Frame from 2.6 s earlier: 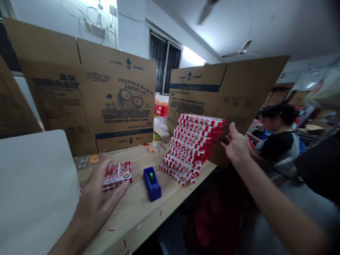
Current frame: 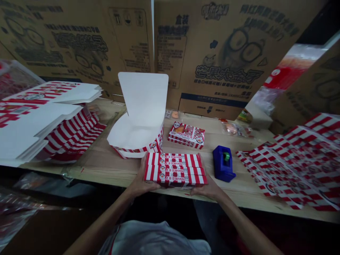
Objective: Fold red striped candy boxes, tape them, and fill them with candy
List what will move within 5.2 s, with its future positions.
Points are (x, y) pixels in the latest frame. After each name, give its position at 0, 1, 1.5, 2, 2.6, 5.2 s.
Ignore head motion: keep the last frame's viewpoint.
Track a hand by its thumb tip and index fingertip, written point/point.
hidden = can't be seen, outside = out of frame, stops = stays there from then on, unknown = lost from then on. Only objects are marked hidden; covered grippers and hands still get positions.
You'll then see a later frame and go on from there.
red striped candy box with lid: (138, 127) (138, 127) (138, 127) (144, 140) (152, 124) hidden
bunch of red striped candy packs: (174, 170) (170, 169) (150, 135) (126, 93) (145, 141) hidden
left hand: (160, 185)/(149, 155) (158, 184)/(148, 154) (113, 139)/(97, 128) (113, 133)/(122, 135) (121, 137)/(121, 134) outside
right hand: (189, 193)/(196, 156) (187, 190)/(166, 153) unknown

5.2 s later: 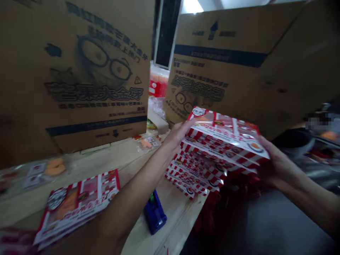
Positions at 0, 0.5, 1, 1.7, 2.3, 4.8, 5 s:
bunch of red striped candy packs: (226, 140) outside outside outside outside hidden hidden
left hand: (200, 118)/(201, 123) outside outside unknown

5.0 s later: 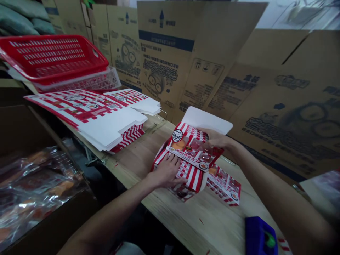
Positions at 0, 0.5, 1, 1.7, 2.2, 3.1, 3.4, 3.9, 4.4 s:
bunch of red striped candy packs: (194, 146) (191, 146) (192, 145) (188, 149) (191, 146) (189, 150) (188, 151) stops
left hand: (187, 181)/(181, 161) (187, 184)/(180, 162) (186, 184)/(179, 162) (187, 184)/(180, 163) (183, 143)/(182, 135) (184, 151)/(182, 141) (184, 153)/(183, 143) (184, 154)/(181, 144) unknown
right hand: (200, 149)/(191, 133) (197, 149)/(191, 132) (197, 149)/(192, 132) (190, 158)/(188, 138) (183, 152)/(187, 139) (188, 162)/(198, 146) (187, 164)/(197, 147) (184, 166)/(196, 148) (215, 170)/(198, 159)

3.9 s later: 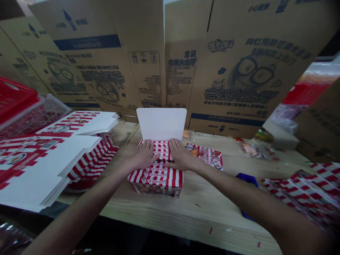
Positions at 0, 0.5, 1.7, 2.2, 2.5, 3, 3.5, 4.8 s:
red striped candy box with lid: (158, 159) (160, 162) (168, 173) (168, 172) (167, 171) (167, 172) (167, 172) (171, 188)
bunch of red striped candy packs: (156, 176) (160, 176) (171, 197) (170, 197) (170, 196) (169, 197) (169, 196) hidden
bunch of red striped candy packs: (161, 151) (160, 152) (170, 167) (167, 166) (165, 166) (165, 167) (165, 167) hidden
right hand: (162, 165)/(169, 142) (189, 156)/(175, 151) (202, 167)/(194, 158) (189, 158)/(185, 151) (185, 157)/(183, 154) (181, 154)/(184, 154) (181, 158)/(181, 151) (188, 182)/(179, 175)

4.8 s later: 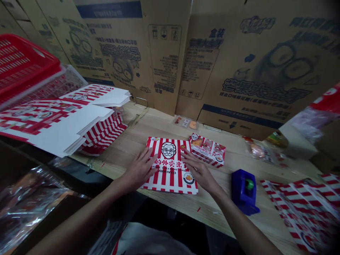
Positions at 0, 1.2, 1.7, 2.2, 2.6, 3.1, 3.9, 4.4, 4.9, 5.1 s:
red striped candy box with lid: (170, 166) (168, 163) (168, 164) (168, 164) (168, 164) (169, 163) (168, 157) stops
blue tape dispenser: (245, 191) (245, 191) (245, 191) (245, 191) (245, 191) (245, 191) (244, 188) (240, 169) stops
left hand: (156, 169)/(158, 156) (147, 184)/(156, 170) (149, 181)/(155, 169) (153, 189)/(162, 173) (162, 188)/(166, 171) (159, 182)/(165, 171) (161, 174)/(168, 165) stops
right hand: (187, 164)/(180, 157) (183, 190)/(179, 173) (189, 184)/(179, 169) (188, 188)/(179, 172) (185, 190)/(179, 174) (184, 186)/(179, 174) (249, 202)/(255, 204) (243, 174)/(242, 178) (245, 184)/(242, 185) (243, 187)/(242, 190)

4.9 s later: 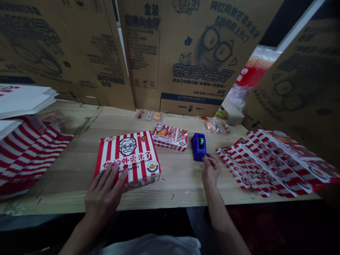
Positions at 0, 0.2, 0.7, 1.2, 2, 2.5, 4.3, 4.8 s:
left hand: (123, 181)/(128, 170) (124, 182)/(127, 169) (125, 182)/(126, 170) (130, 184)/(125, 170) (131, 181)/(126, 169) (104, 178)/(105, 166) outside outside
right hand: (205, 158)/(203, 159) (204, 161)/(204, 164) (144, 181)/(150, 182) (129, 181)/(132, 172) (134, 166)/(136, 156) (150, 149)/(146, 154) unknown

